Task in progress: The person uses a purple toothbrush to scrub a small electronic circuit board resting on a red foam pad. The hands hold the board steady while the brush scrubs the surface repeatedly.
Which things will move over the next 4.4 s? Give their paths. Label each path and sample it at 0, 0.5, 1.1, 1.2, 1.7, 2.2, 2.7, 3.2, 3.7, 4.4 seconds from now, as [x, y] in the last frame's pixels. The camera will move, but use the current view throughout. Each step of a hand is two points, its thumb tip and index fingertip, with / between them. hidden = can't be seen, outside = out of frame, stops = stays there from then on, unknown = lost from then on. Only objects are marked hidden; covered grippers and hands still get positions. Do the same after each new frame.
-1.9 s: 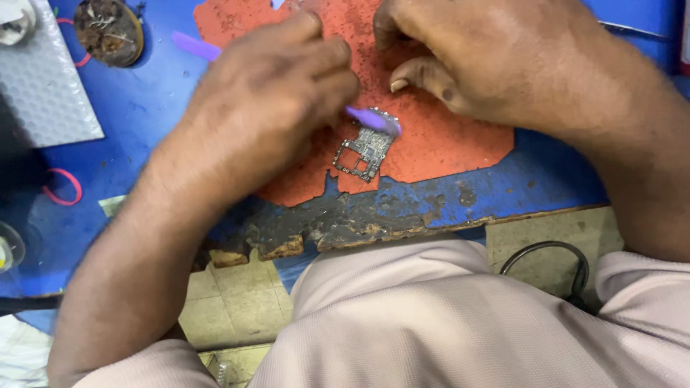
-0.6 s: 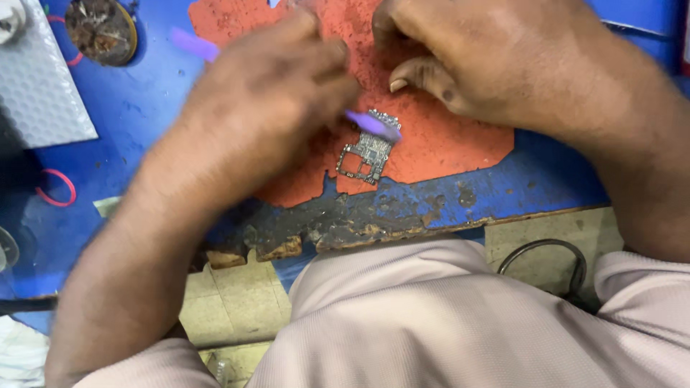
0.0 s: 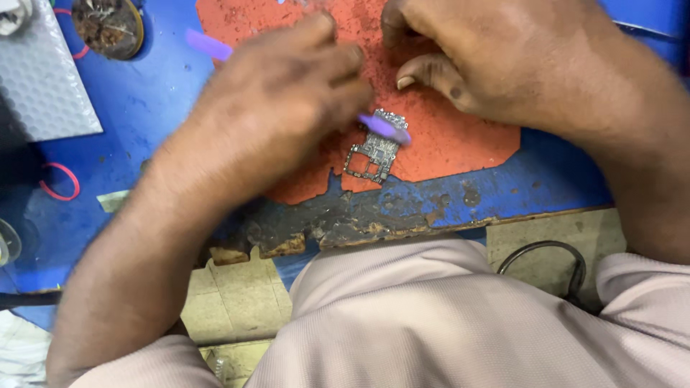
purple toothbrush: [365, 120] [361, 114] [354, 107] [375, 133] [358, 112] [367, 117] [375, 127] [356, 106] [380, 132] [374, 198]
small circuit board: [377, 148] [377, 148] [377, 148] [377, 148] [377, 148] [377, 148] [377, 148] [377, 148] [377, 148] [413, 163]
left hand: [346, 115]/[343, 105] [338, 112]/[337, 102] [335, 102]/[327, 97] [360, 129]/[347, 123] [333, 110]/[329, 104] [341, 113]/[339, 107] [349, 129]/[349, 118] [336, 101]/[328, 96] [364, 135]/[353, 124] [374, 159]/[387, 126]
right hand: [407, 82]/[407, 40] [410, 84]/[411, 35] [411, 83]/[412, 32] [402, 78]/[400, 40] [407, 86]/[406, 41] [410, 82]/[408, 42] [411, 82]/[407, 48] [409, 88]/[413, 38] [404, 82]/[402, 38] [386, 153]/[375, 116]

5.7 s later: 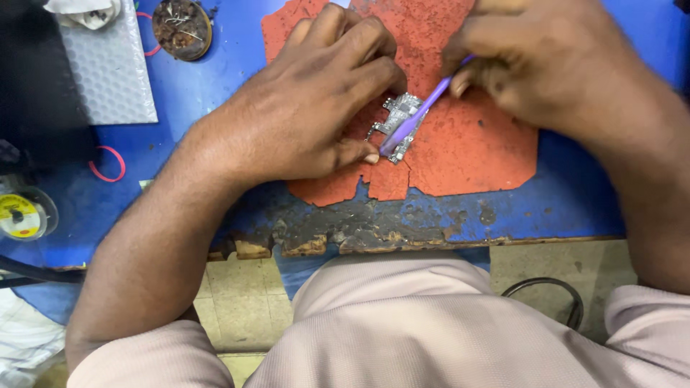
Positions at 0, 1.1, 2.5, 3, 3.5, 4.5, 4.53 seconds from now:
purple toothbrush: [437, 94] [463, 63] [429, 97] [453, 81] [437, 101] [446, 93] [455, 79]
left hand: [366, 163]/[399, 86] [359, 148]/[394, 86] [358, 133]/[398, 86] [362, 138]/[398, 91] [364, 144]/[395, 94] [367, 130]/[403, 87] [365, 130]/[402, 87]
right hand: [487, 65]/[464, 62] [488, 81]/[469, 75] [478, 74]/[470, 85] [495, 59]/[456, 56] [483, 81]/[461, 81] stops

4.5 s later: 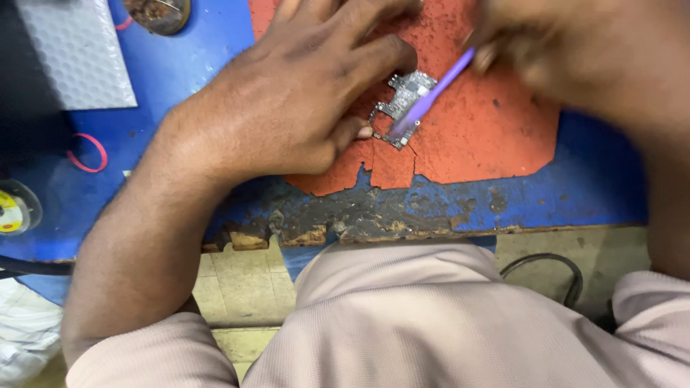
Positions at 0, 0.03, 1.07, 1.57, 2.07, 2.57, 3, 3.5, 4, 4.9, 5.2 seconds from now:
purple toothbrush: [457, 69] [468, 53] [465, 36] [453, 54] [449, 64] [474, 39] [455, 68] [471, 53] [475, 41] [471, 39] [471, 32]
left hand: [368, 113]/[411, 63] [367, 114]/[409, 64] [363, 124]/[412, 59] [365, 127]/[408, 64] [368, 138]/[411, 66] [364, 133]/[409, 63] [368, 130]/[411, 63] [365, 137]/[411, 64] [365, 142]/[410, 65] [370, 137]/[410, 66] [368, 132]/[410, 65]
right hand: [503, 55]/[476, 48] [502, 56]/[476, 50] [504, 43]/[477, 39] [500, 39]/[478, 40] [512, 62]/[493, 71] [505, 66]/[473, 59] [519, 64]/[482, 48] [539, 35]/[500, 20] [532, 1]/[515, 21] [500, 28]/[480, 37] [499, 34]/[477, 38]

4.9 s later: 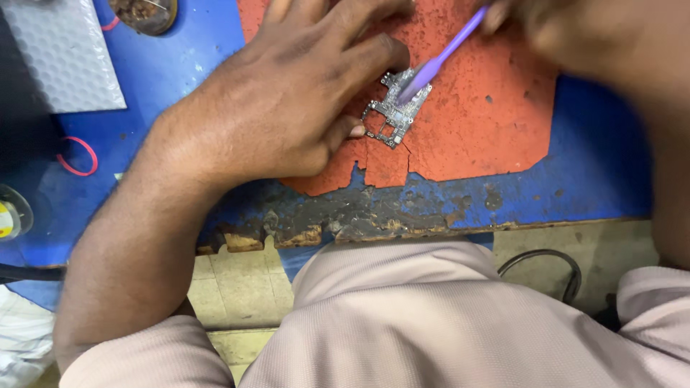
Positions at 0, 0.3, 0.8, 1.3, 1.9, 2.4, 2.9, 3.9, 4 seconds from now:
purple toothbrush: [465, 33] [464, 27] [441, 62] [437, 62] [436, 60] [468, 24] [431, 78] [434, 87] [437, 83]
left hand: [363, 135]/[402, 63] [362, 130]/[402, 61] [360, 126]/[401, 63] [361, 126]/[404, 63] [364, 128]/[406, 58] [357, 133]/[404, 60] [362, 129]/[406, 61] [353, 125]/[403, 62] [359, 128]/[405, 61]
right hand: [494, 22]/[474, 32] [493, 28]/[471, 33] [489, 38]/[456, 44] [482, 32]/[473, 37] [503, 19]/[477, 31] [495, 45]/[462, 45] [498, 55]/[468, 57] [506, 64]/[475, 62] unknown

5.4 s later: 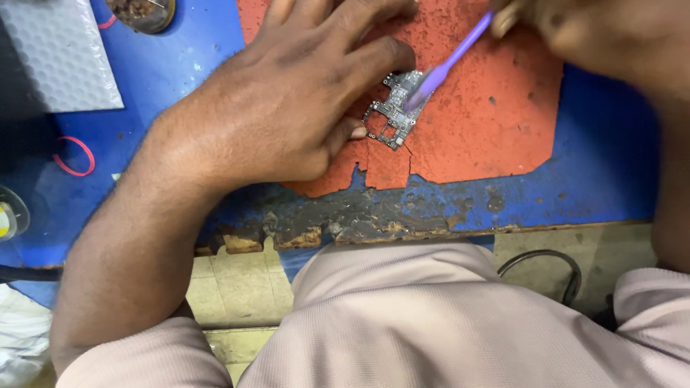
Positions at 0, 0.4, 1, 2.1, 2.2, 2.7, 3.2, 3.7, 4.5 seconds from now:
purple toothbrush: [472, 38] [462, 31] [438, 63] [461, 41] [440, 77] [472, 38] [451, 75] [476, 45] [437, 68]
right hand: [500, 39]/[465, 45] [500, 38]/[471, 42] [498, 32]/[477, 39] [502, 38]/[472, 40] [501, 34]/[470, 41] [500, 31]/[474, 37] [507, 55]/[465, 58] [508, 52]/[472, 45] [493, 42]/[474, 44]

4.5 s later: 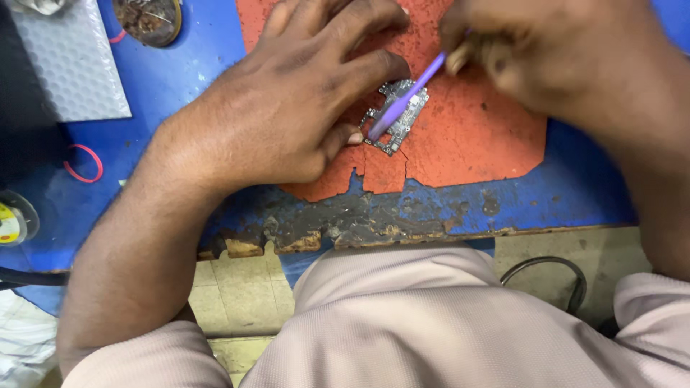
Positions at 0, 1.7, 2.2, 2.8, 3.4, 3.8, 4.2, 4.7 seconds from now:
purple toothbrush: [430, 71] [453, 45] [447, 70] [434, 97] [444, 76] [426, 83] [436, 67] [424, 73]
right hand: [484, 45]/[465, 47] [496, 20]/[464, 27] [495, 44]/[456, 48] [497, 53]/[464, 52] [499, 59]/[460, 43] [482, 59]/[461, 58] [495, 36]/[461, 34] [496, 44]/[474, 45]

